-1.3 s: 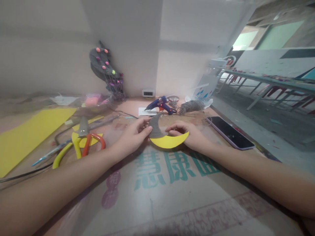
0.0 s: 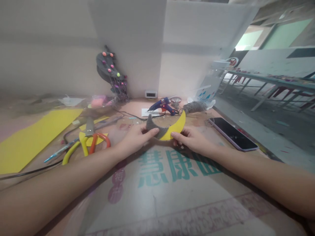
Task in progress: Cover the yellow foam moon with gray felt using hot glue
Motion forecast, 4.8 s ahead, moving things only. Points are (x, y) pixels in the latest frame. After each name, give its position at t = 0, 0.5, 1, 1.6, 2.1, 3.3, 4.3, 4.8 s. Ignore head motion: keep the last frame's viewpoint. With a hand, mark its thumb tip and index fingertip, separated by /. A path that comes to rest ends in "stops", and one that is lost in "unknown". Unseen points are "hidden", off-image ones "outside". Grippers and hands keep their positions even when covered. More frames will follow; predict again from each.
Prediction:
yellow foam crescent moon partly wrapped in gray: (166, 134) (167, 130) (168, 130) (168, 130) (168, 131) (167, 136) (165, 143) hidden
left hand: (159, 129)/(160, 132) (156, 126)/(153, 135) (153, 123)/(153, 132) (154, 126)/(154, 134) (158, 129)/(155, 136) (157, 125)/(161, 125) (158, 130)/(158, 135) unknown
right hand: (171, 134)/(175, 144) (172, 130)/(177, 141) (172, 131)/(177, 140) (172, 131)/(178, 141) (172, 130)/(177, 140) (179, 121)/(174, 121) (170, 137)/(170, 138) (172, 130)/(168, 135)

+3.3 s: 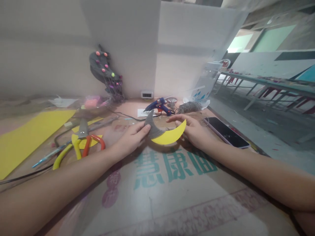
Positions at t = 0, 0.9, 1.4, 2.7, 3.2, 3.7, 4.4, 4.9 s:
yellow foam crescent moon partly wrapped in gray: (162, 136) (161, 143) hidden (158, 136) (156, 127) (156, 127) (157, 129) (157, 131)
gray yarn strand: hidden (165, 138) (163, 134) (167, 127) (163, 134) stops
left hand: (152, 125)/(156, 126) (154, 130)/(154, 136) unknown
right hand: (175, 122)/(170, 121) (166, 137)/(166, 138) (167, 131)/(164, 136) (174, 122)/(174, 127) (169, 143)/(173, 139) (192, 103)/(191, 109) (167, 111)/(165, 104) (158, 109)/(161, 109)

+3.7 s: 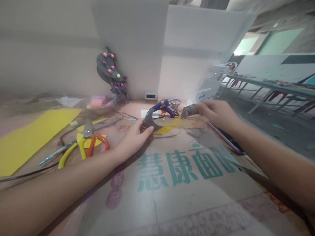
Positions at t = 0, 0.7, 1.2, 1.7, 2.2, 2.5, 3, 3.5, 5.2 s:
yellow foam crescent moon partly wrapped in gray: (160, 129) (161, 131) (162, 133) (155, 126) (155, 127) (155, 127) (154, 126) (155, 127) (161, 130)
blue hot glue gun: (162, 106) (162, 106) (161, 104) (193, 104) (187, 124) (185, 126) (184, 126) (185, 125) (162, 106)
left hand: (153, 128)/(153, 124) (155, 131)/(157, 126) (157, 131)/(159, 128) (151, 124)/(151, 124) (151, 123)/(152, 121) (151, 124)/(152, 119) (152, 124)/(153, 120) (151, 124)/(153, 120) (151, 128)/(154, 125)
right hand: (197, 106)/(196, 112) (171, 113)/(170, 106) (162, 111)/(164, 111) (186, 113)/(184, 115) (180, 130)/(180, 132) (178, 132)/(179, 135) (178, 132)/(180, 136) (179, 130)/(181, 133) unknown

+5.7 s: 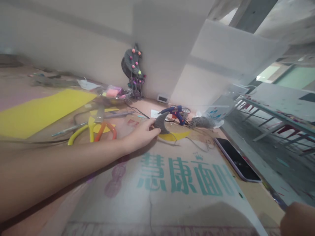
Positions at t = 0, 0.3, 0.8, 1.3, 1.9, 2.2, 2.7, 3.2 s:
yellow foam crescent moon partly wrapped in gray: (168, 136) (169, 135) (165, 131) (165, 140) (166, 145) (166, 149) (167, 140) (168, 143)
gray yarn strand: (173, 143) (173, 143) (175, 137) (176, 140) (179, 137) (181, 137) (185, 136) (179, 144)
left hand: (159, 130)/(163, 127) (159, 130)/(163, 126) (160, 127)/(162, 125) (162, 131)/(163, 132) (162, 134)/(167, 135) (162, 137)/(167, 137) (162, 132)/(166, 131) (169, 134)/(167, 126)

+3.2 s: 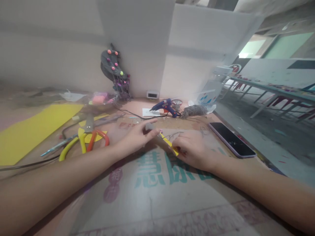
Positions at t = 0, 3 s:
yellow foam crescent moon partly wrapped in gray: (163, 138) (165, 155)
clear water bottle with pale blue lid: (213, 88) (139, 122)
right hand: (173, 148)/(174, 151) (134, 111)/(132, 82)

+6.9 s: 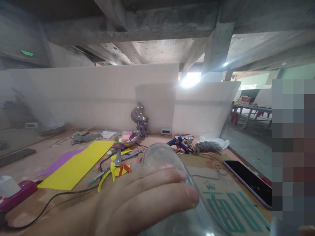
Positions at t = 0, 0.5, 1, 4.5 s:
clear water bottle with pale blue lid: hidden hidden (178, 167) (244, 121)

